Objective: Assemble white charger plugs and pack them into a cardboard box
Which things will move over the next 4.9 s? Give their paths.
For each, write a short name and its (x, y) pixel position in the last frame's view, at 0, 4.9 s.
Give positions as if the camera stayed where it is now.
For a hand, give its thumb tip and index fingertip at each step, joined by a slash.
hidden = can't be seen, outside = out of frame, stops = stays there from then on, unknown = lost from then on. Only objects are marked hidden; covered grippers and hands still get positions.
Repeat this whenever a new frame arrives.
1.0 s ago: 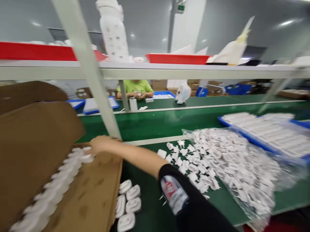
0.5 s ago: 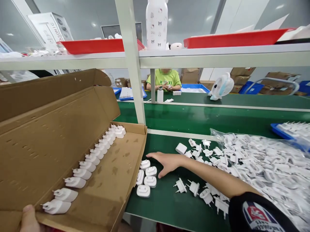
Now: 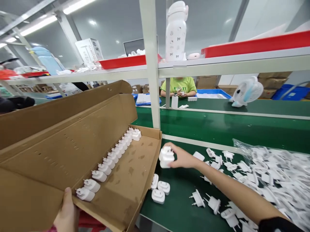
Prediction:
right hand: (168, 165)/(162, 148) (158, 146)/(161, 139)

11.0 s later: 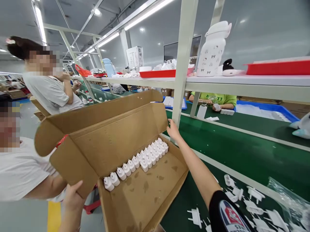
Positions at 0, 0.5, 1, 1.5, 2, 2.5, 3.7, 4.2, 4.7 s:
open cardboard box: (133, 169) (133, 174) (135, 173) (156, 158) (159, 149) stops
right hand: (168, 127)/(168, 120) (168, 129)/(169, 131) (174, 146)/(174, 139) (180, 167)/(184, 164) (205, 184)/(205, 180) (183, 192)/(189, 195) outside/(176, 219) unknown

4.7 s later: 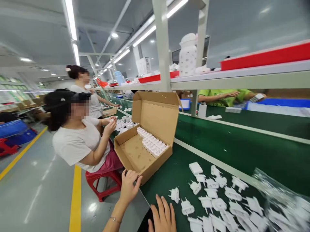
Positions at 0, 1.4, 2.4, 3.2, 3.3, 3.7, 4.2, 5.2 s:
white charger body: (196, 168) (196, 168) (194, 163) (191, 163) (192, 163) (191, 163) (191, 163) (180, 166)
white two-pin plug insert: hidden hidden (236, 175) (194, 160) (194, 159) (193, 161) (192, 161) (179, 160)
left hand: (141, 176)/(140, 181) (169, 189)/(171, 176) (196, 167)/(194, 157) (193, 169)/(193, 165) (193, 168)/(193, 165) (194, 168)/(194, 165) (191, 164)/(193, 159) (178, 163)/(187, 158)
right hand: (147, 216)/(150, 207) (267, 218)/(260, 204) (237, 174)/(237, 172) (195, 160)/(194, 159) (194, 160)/(192, 159) (195, 161)/(192, 160) (195, 163)/(195, 163) (179, 172)/(182, 169)

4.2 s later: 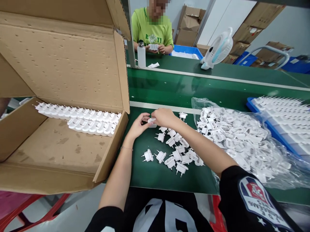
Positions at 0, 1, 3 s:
white charger body: (152, 122) (153, 140) (63, 128)
white two-pin plug insert: (152, 120) (146, 130) (62, 126)
left hand: (153, 124)/(152, 118) (148, 135)/(153, 122) (67, 131)/(61, 127)
right hand: (155, 121)/(155, 120) (150, 144)/(152, 138) unknown

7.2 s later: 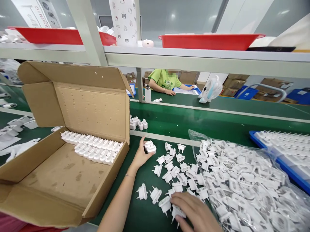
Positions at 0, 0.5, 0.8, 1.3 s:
pair of white chargers: (150, 147) (151, 148) (151, 149) (37, 150)
pair of white chargers: (143, 124) (147, 124) (153, 125) (167, 160)
left hand: (153, 152)/(145, 137) (151, 154)/(148, 138) (154, 155)/(152, 140) (53, 152)/(31, 144)
right hand: (179, 216)/(170, 204) (144, 129)/(152, 118) (152, 127)/(157, 121) (167, 162)/(177, 133)

